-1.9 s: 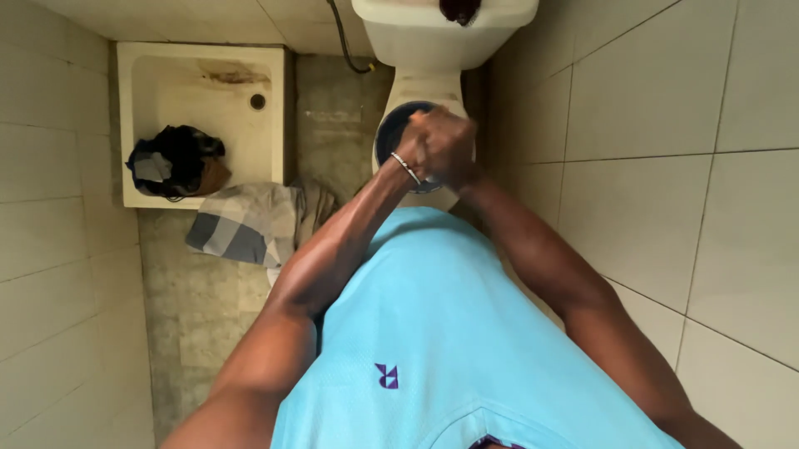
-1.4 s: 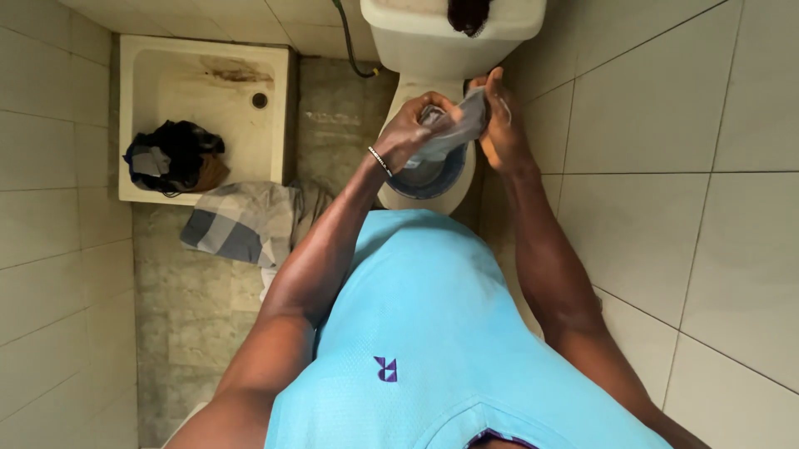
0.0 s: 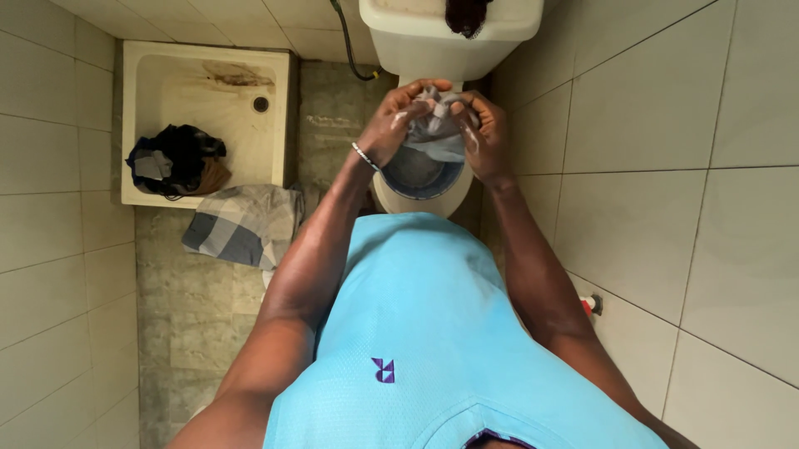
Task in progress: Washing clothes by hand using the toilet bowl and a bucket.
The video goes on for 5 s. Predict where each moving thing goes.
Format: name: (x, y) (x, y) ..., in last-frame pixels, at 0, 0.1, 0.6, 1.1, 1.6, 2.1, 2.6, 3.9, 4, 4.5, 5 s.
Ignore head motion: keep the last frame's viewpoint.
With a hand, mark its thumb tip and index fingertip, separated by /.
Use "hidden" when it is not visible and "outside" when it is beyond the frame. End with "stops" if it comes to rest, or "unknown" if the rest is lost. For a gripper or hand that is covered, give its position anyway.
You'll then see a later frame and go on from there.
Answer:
light grey garment: (436, 127) (441, 132) (436, 166) (437, 159) (439, 175) (444, 137) (443, 116) (443, 129) (442, 131) (456, 134) (433, 181)
left hand: (433, 100)/(448, 88) (436, 96)/(447, 100) (450, 97)/(455, 118) (442, 111)/(448, 121) (438, 103)/(448, 122) (429, 90)/(434, 113) (428, 109)/(410, 81) (393, 73)/(406, 74) (400, 77)/(410, 94) (438, 115)/(429, 123) (439, 112)/(440, 134)
right hand: (452, 106)/(446, 111) (458, 105)/(445, 107) (439, 100)/(436, 102) (434, 99)/(438, 123) (449, 93)/(447, 117) (466, 94)/(472, 124) (459, 130)/(467, 127) (485, 113)/(485, 120) (478, 121)/(483, 120) (488, 114)/(484, 130) (431, 109)/(439, 119)

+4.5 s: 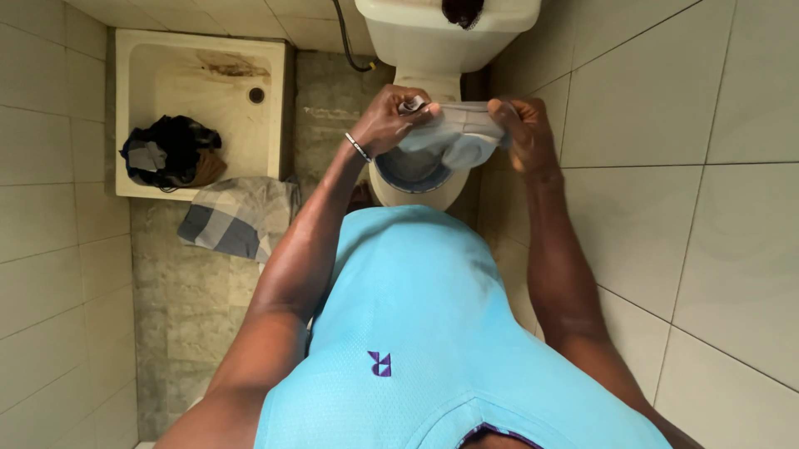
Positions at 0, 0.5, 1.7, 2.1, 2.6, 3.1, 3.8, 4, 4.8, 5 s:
light grey garment: (457, 131) (433, 178) (493, 137) (445, 134) (444, 125) (434, 154) (455, 120) (436, 159) (446, 130) (445, 121)
left hand: (438, 112)/(429, 120) (440, 107)/(441, 130) (439, 121)/(445, 129) (443, 111)/(437, 127) (431, 109)/(417, 120) (441, 102)/(449, 112) (448, 121)/(458, 125) (437, 114)/(450, 123) (436, 106)/(430, 109) (434, 90)/(436, 97)
right hand: (489, 110)/(485, 126) (432, 105)/(440, 115) (429, 113)/(438, 129) (466, 104)/(464, 115) (470, 139)/(473, 138) (440, 100)/(440, 113) (432, 112)/(441, 127) (439, 89)/(442, 115) (461, 87)/(456, 92) (467, 88)/(464, 98)

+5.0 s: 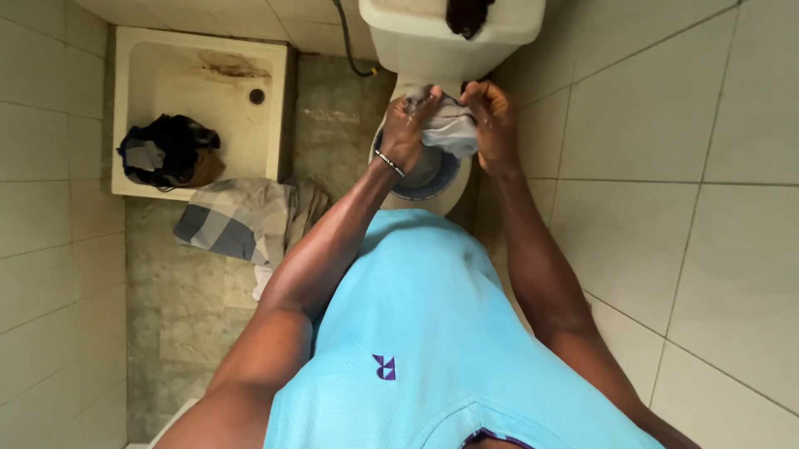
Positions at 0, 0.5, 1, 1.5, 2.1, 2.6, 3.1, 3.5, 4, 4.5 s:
light grey garment: (447, 125) (438, 149) (444, 135) (457, 107) (432, 105) (436, 148) (448, 131) (454, 123) (453, 109) (450, 127)
left hand: (436, 93)/(438, 100) (434, 100)/(450, 112) (427, 69)/(456, 83) (450, 110)/(451, 118) (419, 108)/(426, 122) (432, 105)/(448, 110) (430, 75)/(458, 89) (455, 107)/(440, 125) (452, 105)/(458, 118) (443, 90)/(462, 103)
right hand: (469, 92)/(466, 102) (441, 91)/(436, 105) (473, 74)/(455, 104) (486, 83)/(473, 92) (424, 87)/(432, 106) (435, 94)/(440, 111) (456, 97)/(451, 101) (476, 100)/(461, 94) (443, 93)/(450, 107) (445, 76)/(452, 99)

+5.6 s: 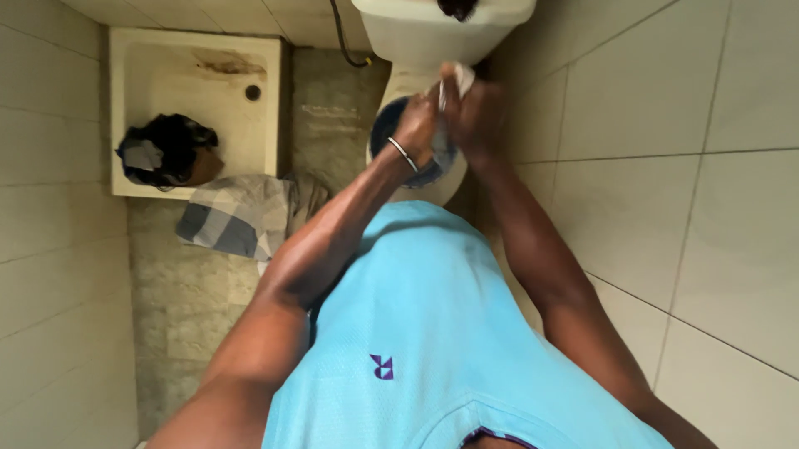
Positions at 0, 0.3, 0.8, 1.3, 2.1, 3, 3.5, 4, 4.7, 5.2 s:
left hand: (442, 83)/(459, 96) (444, 92)/(453, 111) (450, 99)/(457, 117) (448, 87)/(455, 115) (448, 99)/(458, 122) (428, 62)/(459, 77) (442, 77)/(452, 79) (449, 103)/(457, 98) (433, 98)/(449, 103) (436, 98)/(448, 100)
right hand: (438, 78)/(449, 100) (450, 67)/(448, 92) (437, 87)/(446, 109) (448, 70)/(451, 96) (453, 74)/(455, 102) (468, 78)/(466, 99) (459, 127)/(462, 116) (433, 100)/(445, 121) (432, 103)/(449, 120) (438, 93)/(450, 106)

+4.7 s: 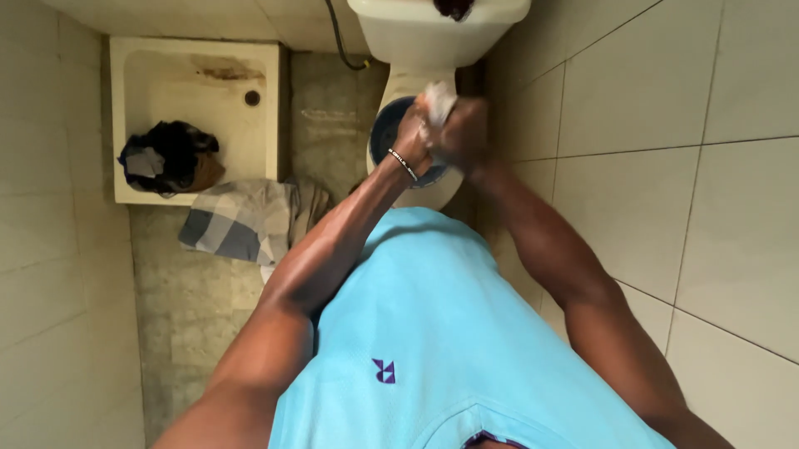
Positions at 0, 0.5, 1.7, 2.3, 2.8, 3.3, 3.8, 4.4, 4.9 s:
light grey garment: (438, 106) (442, 101) (447, 95) (452, 103) (460, 96) (472, 114) (458, 122) (463, 115) (438, 163)
left hand: (426, 97)/(442, 102) (428, 98)/(440, 99) (441, 108)/(443, 110) (408, 67)/(446, 78) (400, 75)/(425, 70) (449, 119)/(442, 65) (443, 109)/(421, 114) (445, 84)/(461, 86) (446, 102)/(456, 118)
right hand: (423, 104)/(442, 119) (429, 93)/(442, 106) (433, 81)/(447, 100) (468, 89)/(471, 106) (514, 83)/(504, 81) (479, 93)/(470, 103) (478, 127)/(481, 120) (476, 88)/(473, 97) (441, 96)/(446, 113)

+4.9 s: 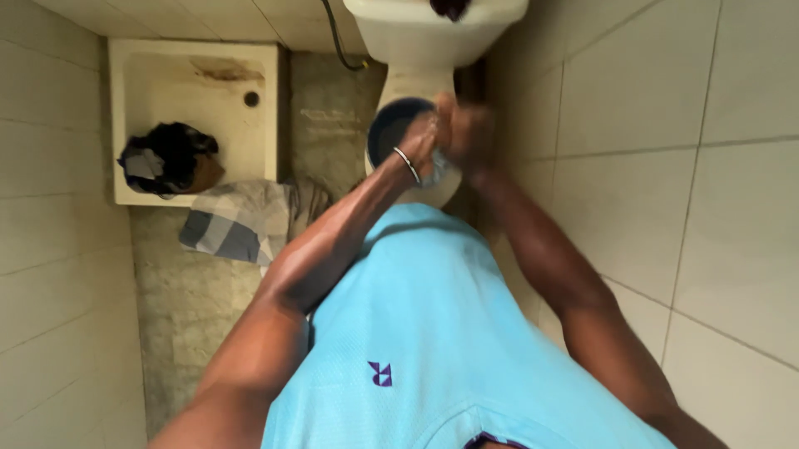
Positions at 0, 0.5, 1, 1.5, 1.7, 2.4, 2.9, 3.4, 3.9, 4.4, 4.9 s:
light grey garment: (437, 160) (439, 160) (449, 122) (450, 122) (448, 107) (450, 102) (431, 113) (423, 139) (426, 133) (449, 142) (442, 126)
left hand: (445, 98)/(455, 114) (448, 126)/(447, 134) (443, 106)/(447, 112) (443, 109)/(446, 115) (428, 94)/(419, 115) (394, 88)/(393, 80) (423, 102)/(434, 74) (442, 124)/(441, 91) (446, 143)/(440, 124) (425, 140)/(409, 140) (401, 133)/(393, 135)
right hand: (440, 92)/(445, 110) (435, 98)/(441, 118) (459, 86)/(456, 90) (490, 91)/(486, 101) (497, 96)/(493, 96) (536, 76)/(535, 75) (457, 114)/(467, 95) (445, 112)/(447, 108) (439, 138)/(449, 116) (478, 126)/(486, 119) (487, 126)/(491, 121)

